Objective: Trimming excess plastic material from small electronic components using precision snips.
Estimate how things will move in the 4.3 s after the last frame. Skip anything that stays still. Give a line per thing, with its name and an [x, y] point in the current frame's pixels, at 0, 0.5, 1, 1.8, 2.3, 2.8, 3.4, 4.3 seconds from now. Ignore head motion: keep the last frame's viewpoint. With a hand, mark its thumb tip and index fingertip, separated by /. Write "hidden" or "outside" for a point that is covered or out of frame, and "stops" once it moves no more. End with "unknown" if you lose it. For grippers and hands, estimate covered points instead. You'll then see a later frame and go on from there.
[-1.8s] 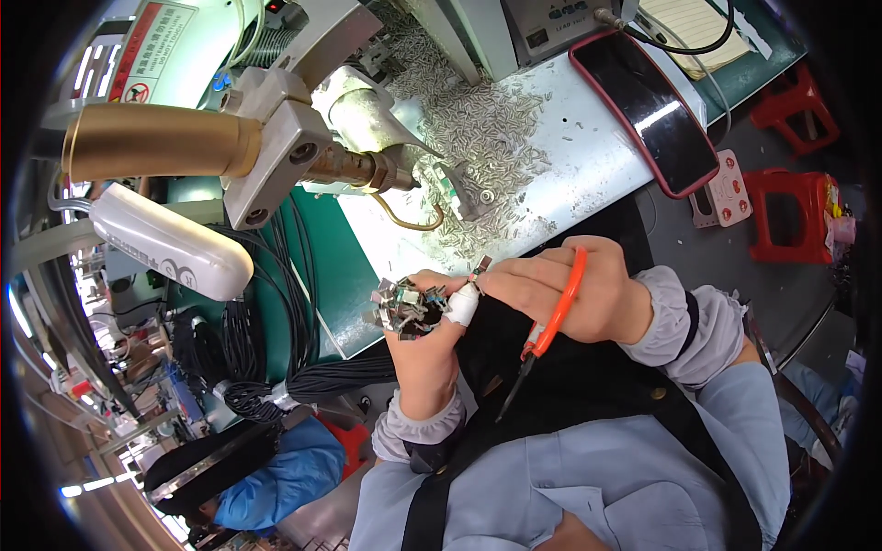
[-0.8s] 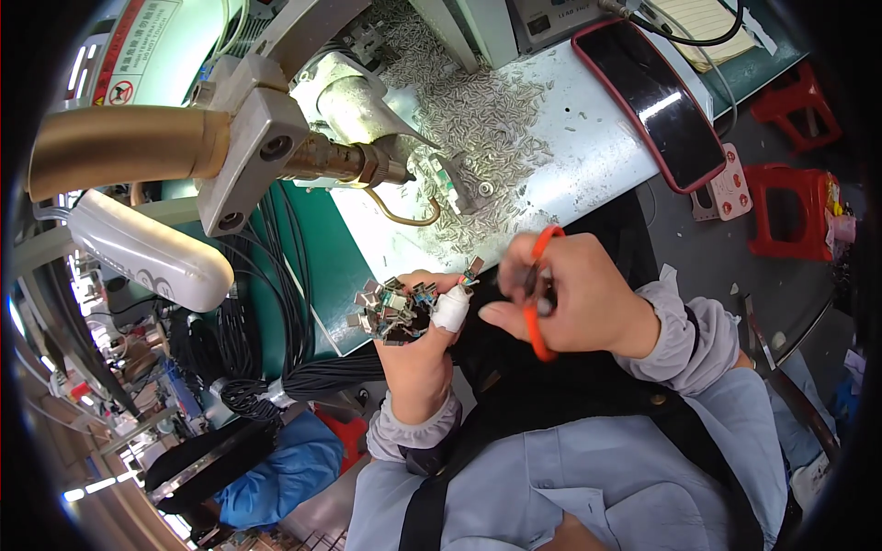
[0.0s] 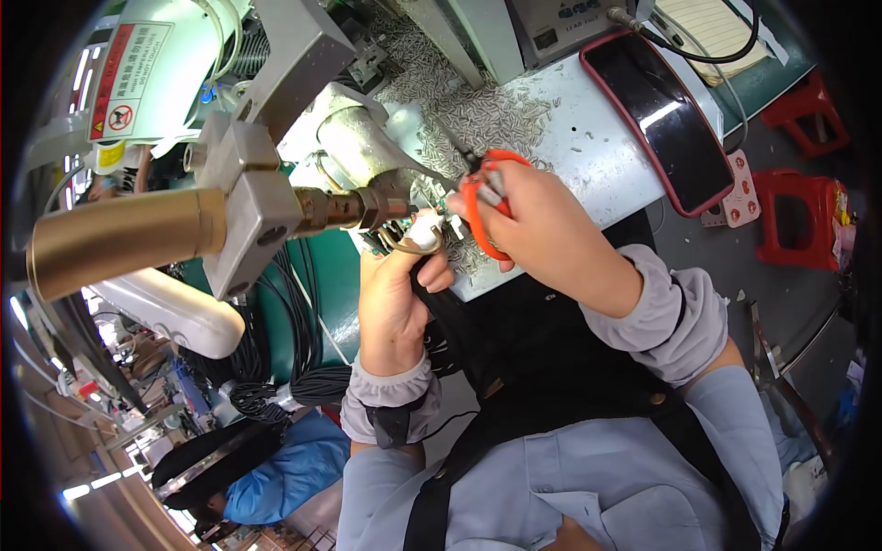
orange-handled snips: [481, 182] [470, 190] [504, 220] [480, 178] [468, 178] [493, 188] [504, 265] [525, 287]
bundle of black cables with connectors: [394, 237] [406, 248] [384, 264] [390, 236] [412, 252] [375, 254] [405, 331] [394, 319]
left hand: [419, 225]/[423, 207] [415, 229]/[427, 220] [426, 272]/[435, 250] [424, 228]/[425, 211] [415, 229]/[426, 216] [430, 254]/[429, 228] [458, 311]/[439, 292] [456, 313]/[442, 296]
right hand: [464, 202]/[486, 214] [464, 202]/[481, 199] [472, 235]/[488, 242] [463, 194]/[486, 194] [447, 199]/[470, 201] [464, 212]/[475, 206] [483, 306]/[488, 293] [484, 310]/[496, 290]

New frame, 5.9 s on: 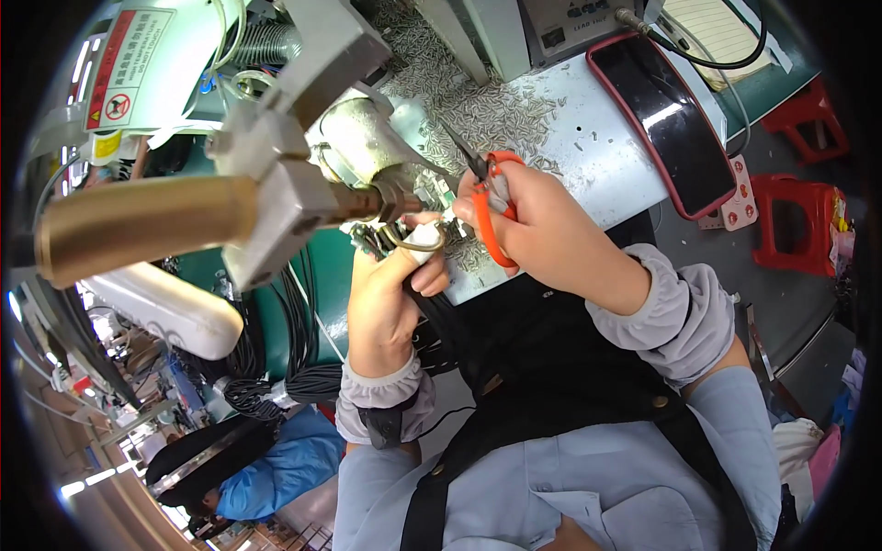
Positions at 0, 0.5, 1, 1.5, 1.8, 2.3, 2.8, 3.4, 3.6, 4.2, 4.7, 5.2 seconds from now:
orange-handled snips: [485, 185] [513, 319] [503, 334] [521, 289] [514, 313] [515, 197] [475, 174] [512, 213] [523, 262] [510, 278] [516, 268] [516, 310]
bundle of black cables with connectors: [383, 237] [426, 332] [402, 309] [397, 321] [382, 321] [386, 233] [410, 251] [384, 252] [395, 300] [395, 311] [424, 352] [421, 336]
left hand: [422, 243]/[430, 221] [476, 318]/[468, 295] [458, 317]/[449, 313] [465, 311]/[451, 297] [457, 319]/[444, 301] [425, 227]/[426, 209] [426, 233]/[426, 210] [437, 263]/[443, 244] [462, 295]/[456, 266] [464, 310]/[452, 298] [466, 308]/[452, 303] [470, 305]/[455, 296]
right hand: [470, 211]/[479, 212] [485, 298]/[492, 286] [482, 318]/[479, 305] [495, 305]/[489, 288] [497, 328]/[522, 311] [476, 221]/[497, 234] [455, 195]/[474, 204] [484, 231]/[491, 230] [501, 248]/[505, 229] [480, 304]/[497, 308] [476, 304]/[489, 326] [494, 301]/[493, 282]

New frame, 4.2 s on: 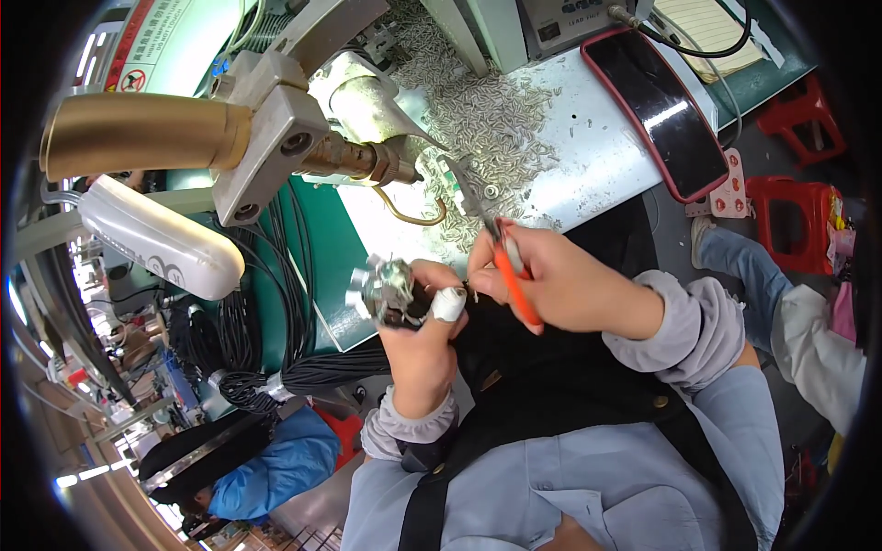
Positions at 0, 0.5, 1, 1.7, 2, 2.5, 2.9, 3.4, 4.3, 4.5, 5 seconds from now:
orange-handled snips: [504, 259] [510, 250] [510, 292] [514, 288] [489, 170] [468, 166] [474, 172] [513, 278] [505, 312] [512, 265] [513, 320]
bundle of black cables with connectors: [391, 293] [419, 334] [417, 319] [382, 268] [385, 217] [405, 235] [377, 222] [428, 298] [406, 294] [406, 311] [396, 292]
left hand: [459, 292]/[447, 281] [461, 291]/[448, 286] [465, 288]/[450, 279] [442, 269]/[431, 254] [420, 209]/[422, 196] [414, 210]/[423, 203] [412, 218]/[419, 208] [472, 299]/[457, 274] [462, 305]/[452, 296] [464, 303]/[452, 291] [454, 305]/[438, 295]
right hand: [475, 284]/[492, 290] [471, 285]/[484, 307] [489, 284]/[488, 264] [495, 296]/[526, 290] [465, 196]/[483, 200] [461, 180]/[474, 187] [458, 197]/[470, 199] [477, 281]/[466, 259] [478, 300]/[506, 291] [483, 284]/[507, 298] [500, 289]/[484, 276]

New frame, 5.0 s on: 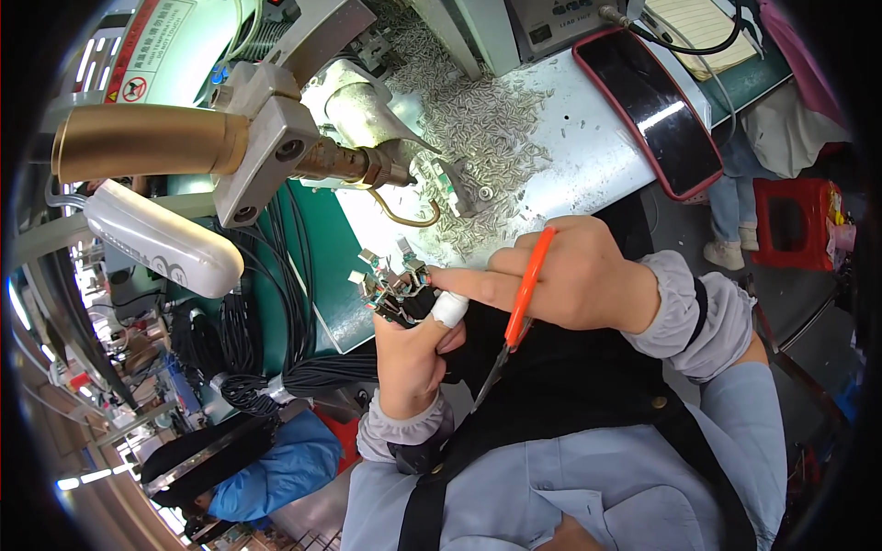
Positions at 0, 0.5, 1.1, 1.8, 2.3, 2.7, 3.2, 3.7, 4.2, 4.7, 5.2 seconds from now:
orange-handled snips: [517, 317] [529, 278] [507, 201] [467, 162] [510, 197] [513, 246] [509, 311] [524, 282] [514, 268] [467, 158] [468, 162]
bundle of black cables with connectors: [398, 289] [388, 296] [383, 226] [402, 231] [377, 260] [399, 307] [395, 281] [383, 294] [381, 236] [393, 224] [406, 231]
left hand: [456, 303]/[441, 293] [454, 299]/[435, 280] [421, 219]/[424, 208] [414, 206]/[423, 203] [428, 247]/[429, 234] [462, 291]/[443, 274] [457, 293]/[447, 281] [455, 291]/[438, 275] [434, 242]/[431, 224] [416, 213]/[421, 197] [414, 207]/[426, 197]
right hand: [503, 285]/[487, 272] [487, 298]/[499, 276] [476, 215]/[501, 224] [468, 181]/[472, 184] [485, 216]/[493, 204] [486, 275]/[492, 277] [500, 282]/[482, 261] [496, 297]/[516, 281] [487, 281]/[518, 280] [454, 181]/[467, 183] [460, 179]/[463, 181]

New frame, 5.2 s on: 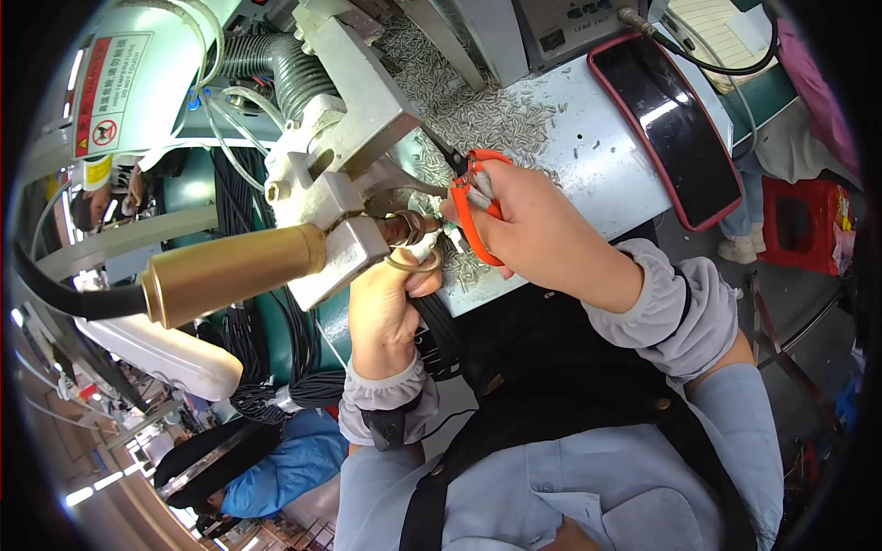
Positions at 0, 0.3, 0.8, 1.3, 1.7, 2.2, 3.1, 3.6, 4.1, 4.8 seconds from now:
orange-handled snips: [469, 186] [494, 211] [534, 283] [539, 282] [529, 301] [522, 317] [540, 304] [518, 316] [470, 192] [470, 189]
bundle of black cables with connectors: [405, 262] [379, 259] [435, 322] [445, 324] [425, 325] [419, 326] [409, 327] [403, 304] [385, 253] [382, 250]
left hand: [413, 239]/[425, 223] [416, 261]/[432, 248] [484, 319]/[490, 293] [496, 318]/[485, 298] [473, 323]/[457, 307] [469, 317]/[448, 302] [462, 323]/[452, 305] [445, 301]/[435, 283] [417, 237]/[418, 224] [417, 232]/[424, 222]
right hand: [460, 206]/[463, 205] [473, 232]/[479, 234] [486, 317]/[478, 304] [505, 299]/[513, 291] [493, 324]/[495, 324] [506, 317]/[489, 285] [494, 325]/[510, 311] [497, 330]/[529, 318] [458, 210]/[476, 213] [457, 209]/[468, 212]

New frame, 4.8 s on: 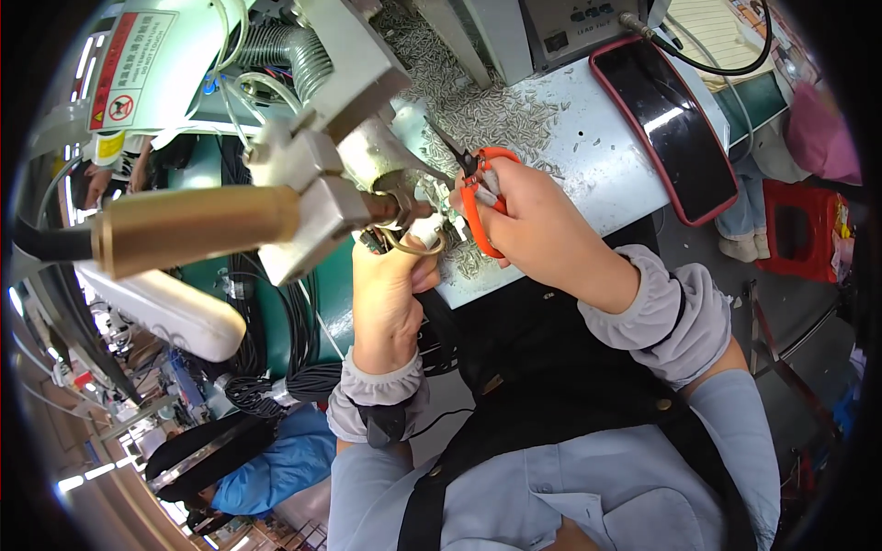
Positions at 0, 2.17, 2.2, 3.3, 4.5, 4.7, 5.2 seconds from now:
orange-handled snips: [474, 182] [511, 303] [517, 295] [511, 208] [527, 261] [514, 279] [519, 334]
bundle of black cables with connectors: [386, 238] [439, 335] [440, 337] [393, 237] [403, 303] [444, 322] [411, 311]
left hand: [421, 221]/[428, 213] [482, 304]/[465, 289] [481, 303]/[463, 290] [422, 228]/[425, 213] [442, 290]/[432, 263] [485, 324]/[476, 294] [462, 314]/[453, 296]
right hand: [461, 200]/[472, 204] [501, 301]/[496, 280] [497, 299]/[496, 282] [481, 225]/[506, 229] [492, 241]/[507, 229] [483, 294]/[497, 283] [492, 314]/[486, 292]

